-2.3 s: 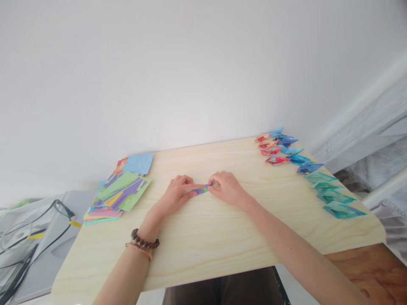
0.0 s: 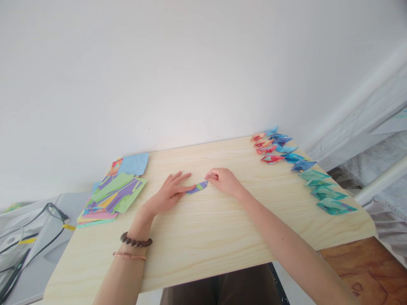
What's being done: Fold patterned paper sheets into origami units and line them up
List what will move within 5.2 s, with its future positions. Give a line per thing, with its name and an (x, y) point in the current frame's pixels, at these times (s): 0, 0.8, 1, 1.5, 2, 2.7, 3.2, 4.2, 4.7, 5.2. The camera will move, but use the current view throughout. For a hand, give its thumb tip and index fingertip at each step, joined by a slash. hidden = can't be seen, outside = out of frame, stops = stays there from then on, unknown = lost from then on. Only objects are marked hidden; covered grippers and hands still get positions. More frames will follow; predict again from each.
left hand: (184, 192)/(196, 187) (189, 194)/(197, 188) (191, 195)/(196, 188) stops
right hand: (213, 179)/(206, 180) (205, 184)/(207, 182) (202, 184)/(206, 182) (199, 190)/(205, 182) (203, 185)/(206, 182) (204, 184)/(205, 182) (203, 187)/(205, 182) (204, 184)/(204, 174) (201, 188)/(200, 179) (208, 180)/(204, 181)

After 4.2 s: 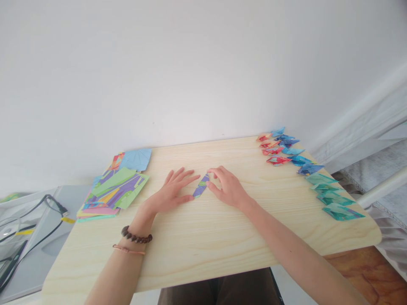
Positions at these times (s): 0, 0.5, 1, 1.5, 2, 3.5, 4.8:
left hand: (193, 197)/(199, 178) (196, 193)/(202, 183) (193, 181)/(196, 181) (191, 184)/(196, 181) (190, 183)/(195, 184) (195, 184)/(196, 184) (187, 183)/(188, 179)
right hand: (209, 183)/(208, 173) (205, 187)/(204, 177) (212, 180)/(208, 181) (208, 180)/(206, 181) (205, 181)/(203, 182) (201, 182)/(202, 183) (201, 184)/(199, 180)

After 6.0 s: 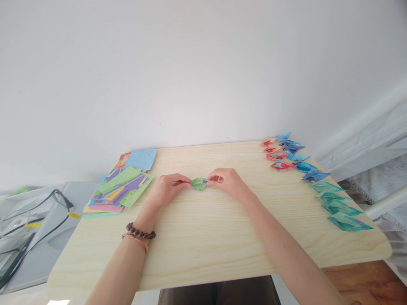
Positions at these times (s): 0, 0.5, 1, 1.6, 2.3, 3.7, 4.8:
green and purple origami unit: (199, 184) (200, 186) (202, 189) (204, 184) (202, 182) (198, 173) (201, 183)
left hand: (191, 185)/(191, 183) (191, 185)/(193, 184) (197, 189)/(200, 188) (198, 186)/(198, 188) (194, 178)/(196, 181) (198, 183)/(198, 169) (191, 189)/(190, 182)
right hand: (208, 184)/(209, 182) (207, 184)/(209, 182) (206, 191)/(206, 189) (211, 185)/(208, 187) (211, 180)/(210, 182) (212, 170)/(211, 179) (213, 182)/(211, 177)

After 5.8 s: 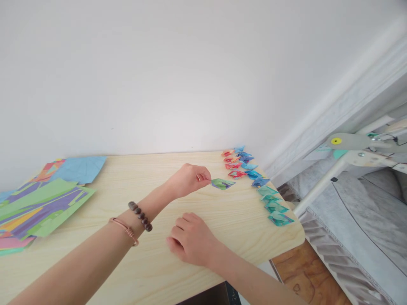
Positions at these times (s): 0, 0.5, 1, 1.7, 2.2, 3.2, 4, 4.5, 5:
green and purple origami unit: (222, 184) (238, 183) (242, 183) stops
green and purple patterned paper sheet: (41, 208) (41, 208) (41, 208) (41, 208) (51, 205) (46, 202) (163, 191) (159, 190) (164, 191)
left hand: (210, 182)/(209, 183) (227, 183)/(227, 183) (232, 184)/(232, 184) (210, 194)/(212, 190) (73, 215)/(56, 195) (37, 208)/(34, 207) (154, 183)/(158, 180) (150, 173)/(160, 167) (152, 181)/(152, 171)
right hand: (169, 240)/(175, 240) (215, 214)/(216, 221) (213, 213)/(214, 221) (209, 212)/(212, 220) (164, 195)/(167, 201) (160, 195)/(165, 198) (170, 180)/(169, 183) (162, 188)/(158, 173) (171, 186)/(163, 174)

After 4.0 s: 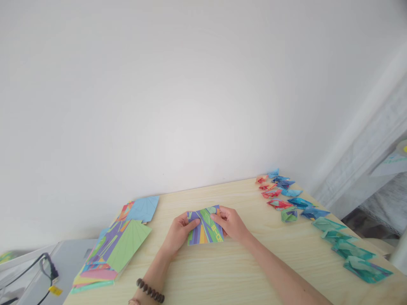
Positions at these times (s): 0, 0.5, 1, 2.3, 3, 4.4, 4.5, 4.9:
green and purple patterned paper sheet: (205, 226) (200, 224) (204, 225) (205, 237) stops
left hand: (200, 220)/(202, 217) (196, 210)/(202, 204) (197, 218)/(195, 208) (192, 248)/(198, 229) stops
right hand: (213, 216)/(211, 219) (208, 225)/(201, 210) (214, 223)/(206, 211) (222, 246)/(202, 234) (219, 249)/(200, 234) (218, 250)/(200, 237) stops

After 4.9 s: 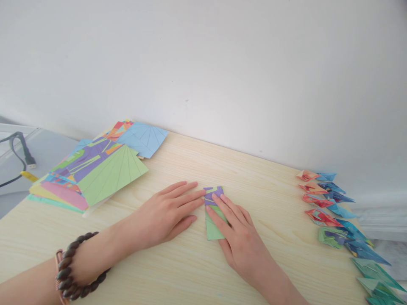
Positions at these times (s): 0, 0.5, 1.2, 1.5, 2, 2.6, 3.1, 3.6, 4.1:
left hand: (195, 218)/(210, 201) (193, 218)/(209, 202) (194, 218)/(208, 203) (194, 217)/(208, 203) (195, 218)/(208, 199) (195, 208)/(208, 200) (209, 212)/(221, 200) (218, 232)/(221, 200) (218, 234)/(221, 201)
right hand: (226, 233)/(207, 209) (222, 232)/(206, 209) (221, 232)/(205, 209) (221, 232)/(205, 209) (220, 232)/(205, 208) (208, 260)/(210, 217) (213, 262)/(213, 222) (228, 266)/(219, 234) (232, 246)/(225, 225)

